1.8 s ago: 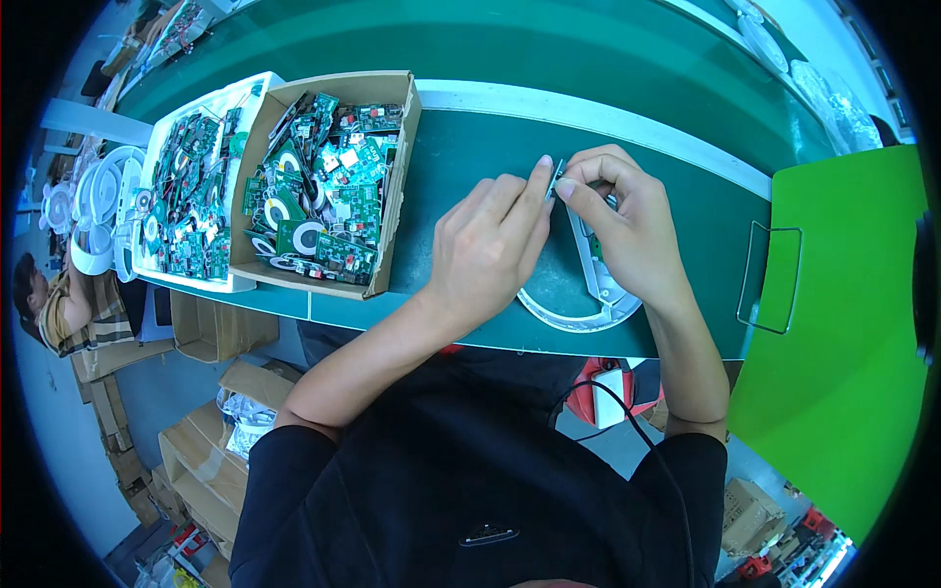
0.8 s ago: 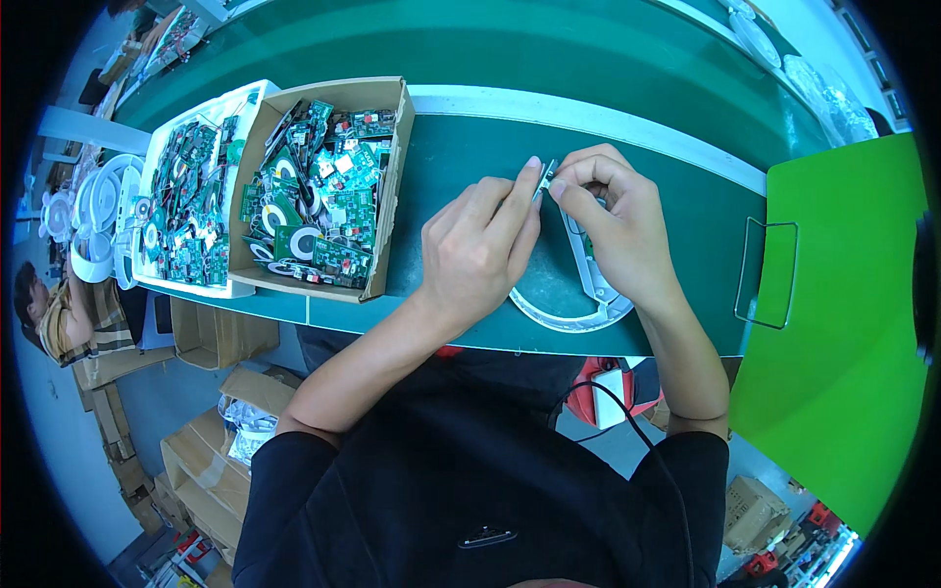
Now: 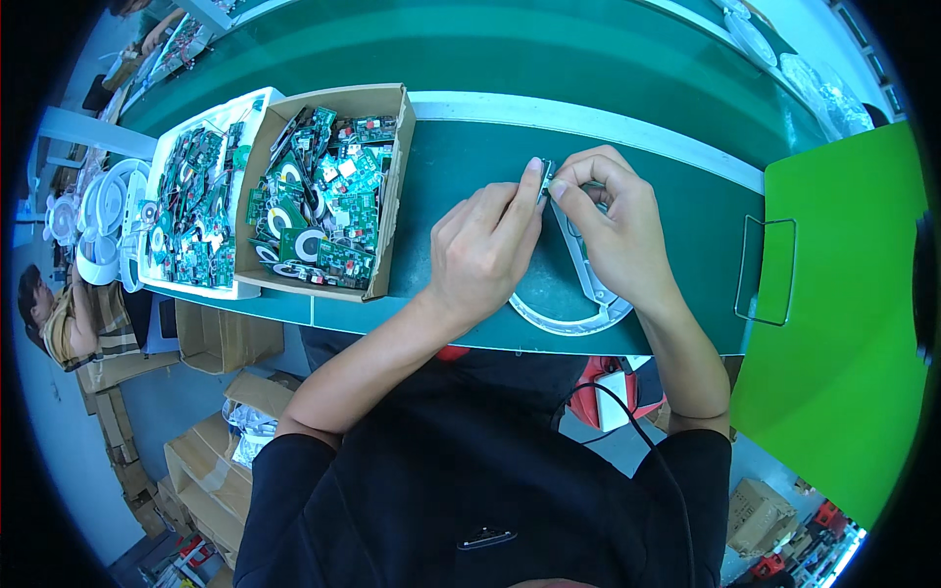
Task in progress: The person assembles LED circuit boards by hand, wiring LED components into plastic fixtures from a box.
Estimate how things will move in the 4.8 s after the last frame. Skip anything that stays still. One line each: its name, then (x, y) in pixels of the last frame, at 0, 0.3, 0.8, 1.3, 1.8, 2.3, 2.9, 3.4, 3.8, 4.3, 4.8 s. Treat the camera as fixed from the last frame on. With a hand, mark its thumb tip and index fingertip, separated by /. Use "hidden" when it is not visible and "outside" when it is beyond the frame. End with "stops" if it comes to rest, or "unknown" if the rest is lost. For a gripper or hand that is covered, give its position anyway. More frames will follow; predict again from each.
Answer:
small green circuit board: (544, 178) (542, 177) (533, 174) (534, 173) (543, 178) (533, 187) (524, 198) (529, 192) (515, 169) (523, 186) (532, 193)
left hand: (529, 208)/(543, 164) (526, 200)/(536, 162) (521, 198)/(528, 160) (518, 196)/(527, 157) (524, 204)/(543, 163) (524, 203)/(535, 170) (521, 213)/(525, 188) (527, 211)/(533, 182) (511, 186)/(514, 158) (533, 199)/(521, 175) (538, 206)/(525, 198)
right hand: (557, 186)/(559, 189) (558, 185)/(561, 183) (550, 192)/(559, 180) (551, 193)/(558, 179) (557, 188)/(561, 183) (549, 195)/(549, 191) (550, 201)/(542, 178) (546, 196)/(547, 172) (577, 208)/(596, 201) (586, 208)/(592, 197) (581, 207)/(582, 199)

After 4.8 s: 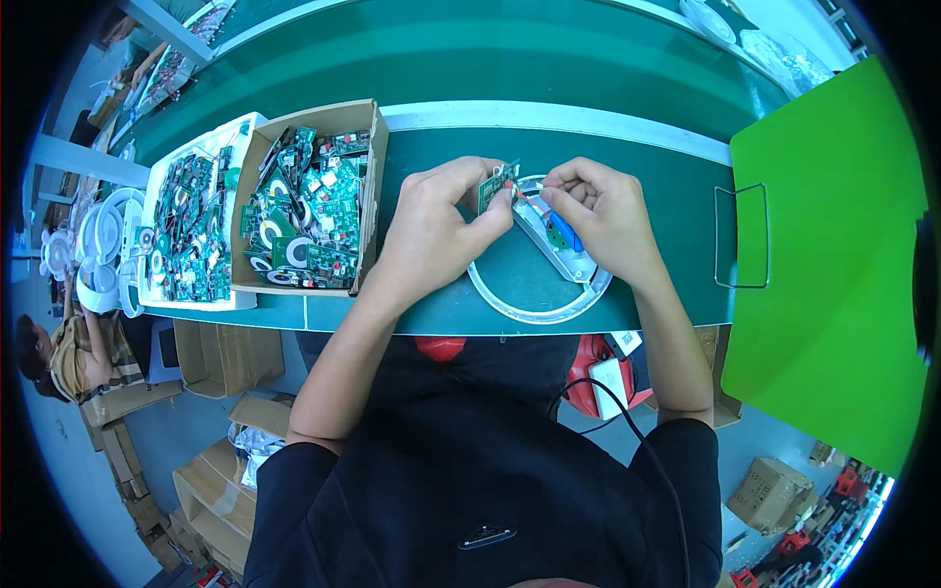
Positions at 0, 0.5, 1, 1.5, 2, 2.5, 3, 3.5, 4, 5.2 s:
white ring fixture with battery and wires: (540, 248) (540, 248) (540, 248) (540, 248) (540, 248) (540, 248) (547, 255) (556, 100) (694, 93) (694, 93)
small green circuit board: (497, 185) (525, 181) (535, 191) (549, 197) (539, 203) (554, 214) (523, 211) (563, 112) (601, 14) (601, 14)
white ring fixture with battery and wires: hidden hidden hidden (161, 132) (161, 132) (161, 132) (161, 132) (161, 132) (224, 94) (536, 237)
left hand: (503, 196)/(491, 190) (519, 190)/(519, 166) (531, 200)/(537, 179) (533, 215)/(537, 193) (532, 215)/(536, 190) (536, 234)/(545, 198) (515, 250)/(511, 187) (274, 184)/(276, 167) (241, 109)/(232, 101) (331, 220)/(323, 179)
right hand: (548, 196)/(549, 188) (550, 195)/(555, 189) (550, 200)/(561, 197) (554, 205)/(565, 203) (551, 207)/(564, 208) (557, 215)/(573, 213) (564, 247)/(570, 180) (596, 99)/(619, 49) (547, 116)/(552, 106) (505, 238)/(482, 211)

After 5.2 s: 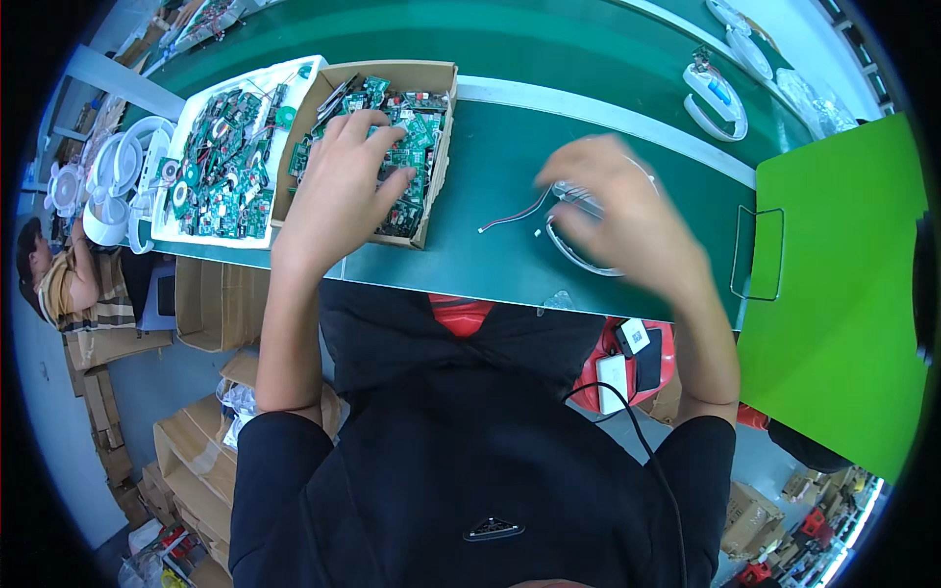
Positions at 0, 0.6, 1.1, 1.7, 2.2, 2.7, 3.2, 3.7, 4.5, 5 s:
small green circuit board: hidden hidden (510, 199) (538, 166) (535, 158) (542, 161) (546, 162) (545, 166) (536, 182) (538, 185)
left hand: (397, 169)/(398, 127) (396, 174)/(392, 152) (504, 193)/(509, 176) (546, 201)/(539, 135) (537, 186)/(541, 143) (534, 186)/(537, 160) (536, 189)/(541, 161) (537, 203)/(544, 165) (532, 196)/(528, 188) (533, 203)/(524, 193)
right hand: (566, 214)/(550, 185) (529, 196)/(528, 187) (574, 162)/(575, 160) (552, 175)/(557, 170) (551, 176)/(556, 172) (554, 182)/(565, 179) (555, 186)/(565, 184) (553, 191)/(565, 190) (554, 188)/(549, 165) (554, 190)/(551, 169)

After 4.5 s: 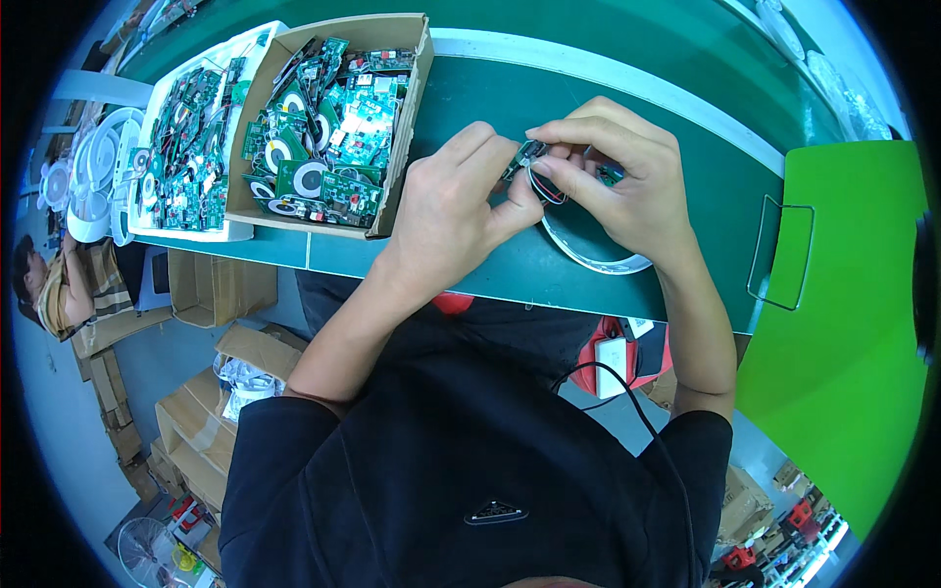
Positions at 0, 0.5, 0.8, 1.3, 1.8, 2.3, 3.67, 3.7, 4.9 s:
small green circuit board: (523, 157) (525, 161) (532, 162) (527, 164) (524, 174) (532, 177) (526, 134) stops
left hand: (519, 174)/(513, 165) (521, 181)/(508, 170) (526, 174)/(515, 168) (521, 179)/(516, 164) (525, 194)/(511, 176) (527, 196)/(517, 181) (514, 158)/(517, 140) (515, 160)/(519, 136) (514, 162)/(519, 130)
right hand: (547, 165)/(540, 136) (546, 167)/(542, 142) (549, 169)/(544, 139) (547, 168)/(542, 139) (552, 174)/(539, 145) (552, 179)/(551, 158) (548, 153)/(559, 148) (547, 154)/(558, 150) (584, 189)/(579, 175)

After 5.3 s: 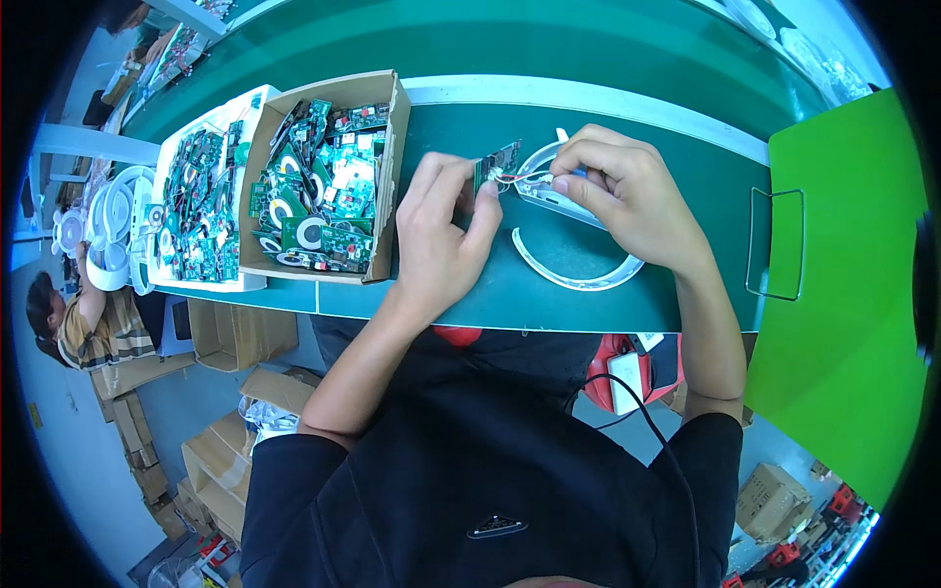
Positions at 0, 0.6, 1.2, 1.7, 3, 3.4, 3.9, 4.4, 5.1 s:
small green circuit board: (497, 166) (504, 164) (502, 141) (522, 162) (537, 179) (538, 178) (524, 162) (537, 157) (537, 153)
left hand: (485, 187)/(481, 172) (496, 190)/(490, 176) (511, 148)/(504, 127) (529, 172)/(530, 153) (542, 186)/(543, 167) (541, 187)/(543, 171) (527, 173)/(518, 175) (534, 178)/(538, 147) (530, 182)/(539, 174)
right hand: (562, 186)/(561, 178) (570, 190)/(565, 184) (563, 163)/(567, 159) (554, 168)/(561, 164) (563, 176)/(576, 173) (566, 178)/(574, 178) (580, 149)/(579, 133) (566, 145)/(569, 142) (556, 141)/(564, 137)

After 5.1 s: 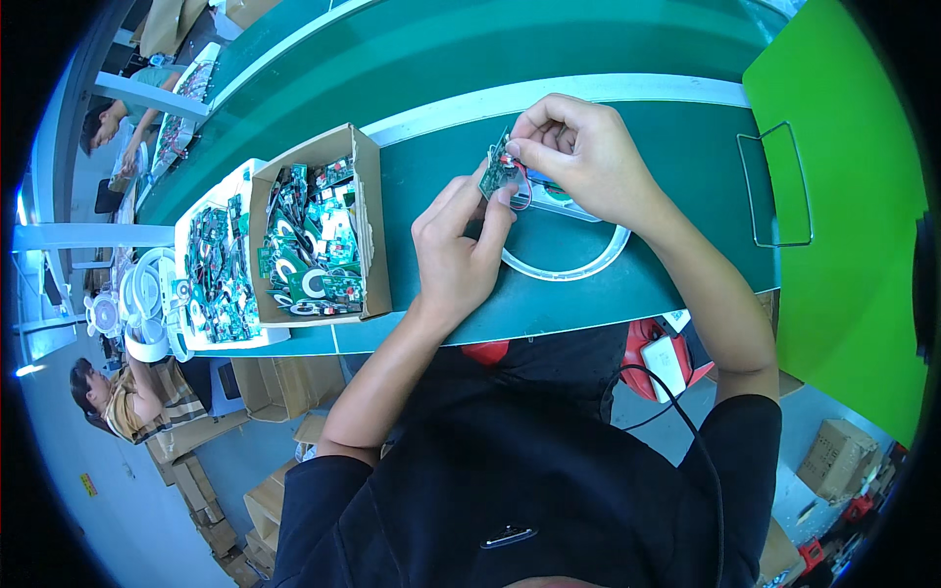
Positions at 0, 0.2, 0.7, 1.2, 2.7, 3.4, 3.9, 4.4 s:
small green circuit board: (498, 163) (499, 163) (501, 163) (506, 170) (507, 172) (505, 174) (504, 172) (508, 136)
left hand: (499, 193)/(509, 183) (500, 192)/(509, 180) (504, 193)/(503, 157) (503, 196)/(515, 189) (501, 189)/(505, 171) (494, 185)/(506, 169) (492, 182)/(507, 170) (497, 198)/(449, 144)
right hand: (512, 147)/(519, 140) (514, 147)/(521, 140) (520, 147)/(525, 138) (519, 153)/(534, 148) (529, 152)/(522, 148) (530, 155)/(524, 154) (530, 153)/(519, 152) (544, 121)/(539, 120)

